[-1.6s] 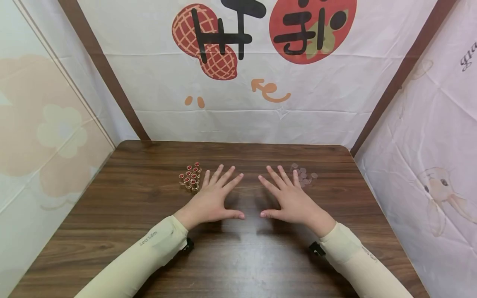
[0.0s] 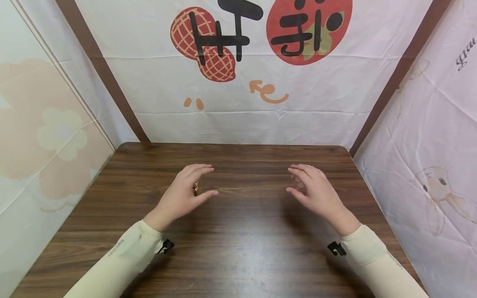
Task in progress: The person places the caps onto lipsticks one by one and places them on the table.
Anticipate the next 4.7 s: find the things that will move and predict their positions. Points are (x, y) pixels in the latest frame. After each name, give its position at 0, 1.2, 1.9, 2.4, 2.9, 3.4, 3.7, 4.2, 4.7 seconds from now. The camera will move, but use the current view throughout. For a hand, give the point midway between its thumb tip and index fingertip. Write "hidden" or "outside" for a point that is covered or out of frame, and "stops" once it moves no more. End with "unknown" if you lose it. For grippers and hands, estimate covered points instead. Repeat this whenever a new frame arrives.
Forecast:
left hand: (205, 182) (168, 177) (162, 180) (166, 181) (171, 181) (175, 182) (176, 184) stops
right hand: (278, 180) (301, 171) (302, 176) stops

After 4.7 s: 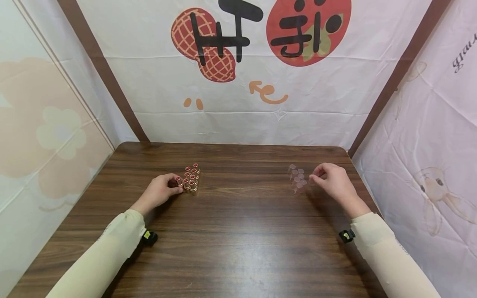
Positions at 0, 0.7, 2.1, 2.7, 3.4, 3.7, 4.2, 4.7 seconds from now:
gold lipstick with red tip: (180, 182) (173, 177) (209, 178) (223, 180) (232, 183) (236, 184) stops
clear plastic lipstick cap: (312, 175) (309, 172) (296, 166) (281, 165) (263, 163) (255, 164) (243, 169) (239, 173)
left hand: (173, 186) (166, 182) (202, 183) (214, 185) (224, 188) (228, 189) stops
right hand: (303, 175) (301, 172) (286, 165) (271, 161) (253, 160) (245, 162) (233, 168) (229, 171)

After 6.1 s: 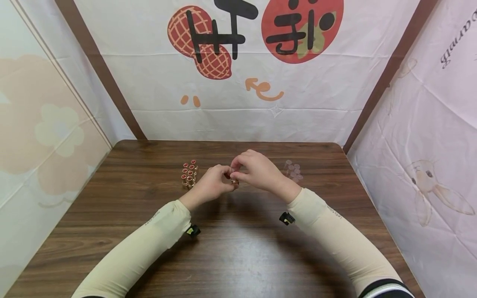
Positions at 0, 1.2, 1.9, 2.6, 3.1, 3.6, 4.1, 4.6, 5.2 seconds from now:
gold lipstick with red tip: (235, 182) (249, 174) hidden hidden hidden hidden hidden (267, 171) (267, 171)
clear plastic lipstick cap: (234, 175) (249, 168) hidden hidden hidden hidden hidden (268, 164) (268, 164)
left hand: (227, 184) (241, 178) (255, 173) (258, 172) (259, 172) (259, 173) (258, 171) (246, 155) (227, 156)
right hand: (222, 173) (241, 159) (242, 158) (244, 157) (245, 158) (244, 159) (245, 160) (249, 162) (256, 164)

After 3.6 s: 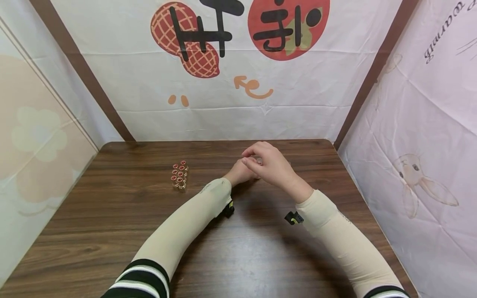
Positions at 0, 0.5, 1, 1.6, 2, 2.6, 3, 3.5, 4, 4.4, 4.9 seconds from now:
left hand: (250, 172) (250, 170) (236, 155) (217, 156) (199, 163) (170, 170) (161, 175) (158, 181) (161, 184) (164, 185) (167, 187)
right hand: (234, 159) (235, 159) (239, 162) (247, 163) (254, 163) (260, 165) (265, 167) (268, 169) (271, 171) stops

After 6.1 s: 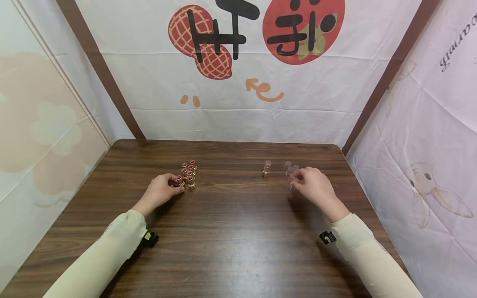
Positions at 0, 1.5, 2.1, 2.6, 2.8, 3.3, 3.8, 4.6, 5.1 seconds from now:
gold lipstick with red tip: (180, 181) (184, 173) (201, 176) (214, 180) (220, 182) (230, 187) (235, 189) stops
clear plastic lipstick cap: (292, 181) (291, 182) (286, 177) (277, 172) (271, 171) (258, 170) (245, 174) (239, 181) (238, 183)
left hand: (172, 186) (177, 178) (194, 182) (206, 186) (211, 188) (220, 190) (225, 194) (228, 193) (229, 193)
right hand: (283, 180) (286, 181) (278, 176) (267, 171) (262, 169) (248, 167) (236, 171) (230, 179) (230, 181)

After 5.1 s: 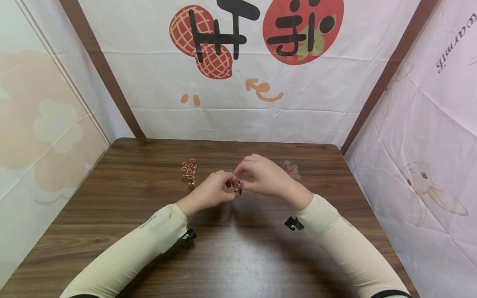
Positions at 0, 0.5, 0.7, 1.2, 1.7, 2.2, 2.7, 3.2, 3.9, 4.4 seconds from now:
gold lipstick with red tip: (238, 187) (239, 187) (239, 187) (240, 190) (241, 187) (241, 180) (245, 174) (246, 169) stops
clear plastic lipstick cap: (238, 181) (239, 181) (239, 181) (241, 183) (242, 180) (242, 172) (245, 166) (246, 162) (249, 162) (250, 161)
left hand: (228, 191) (229, 190) (229, 191) (230, 192) (231, 190) (231, 184) (235, 177) (236, 172) (239, 172) (240, 171)
right hand: (229, 179) (230, 179) (230, 180) (231, 182) (238, 177) (247, 174) (251, 172) stops

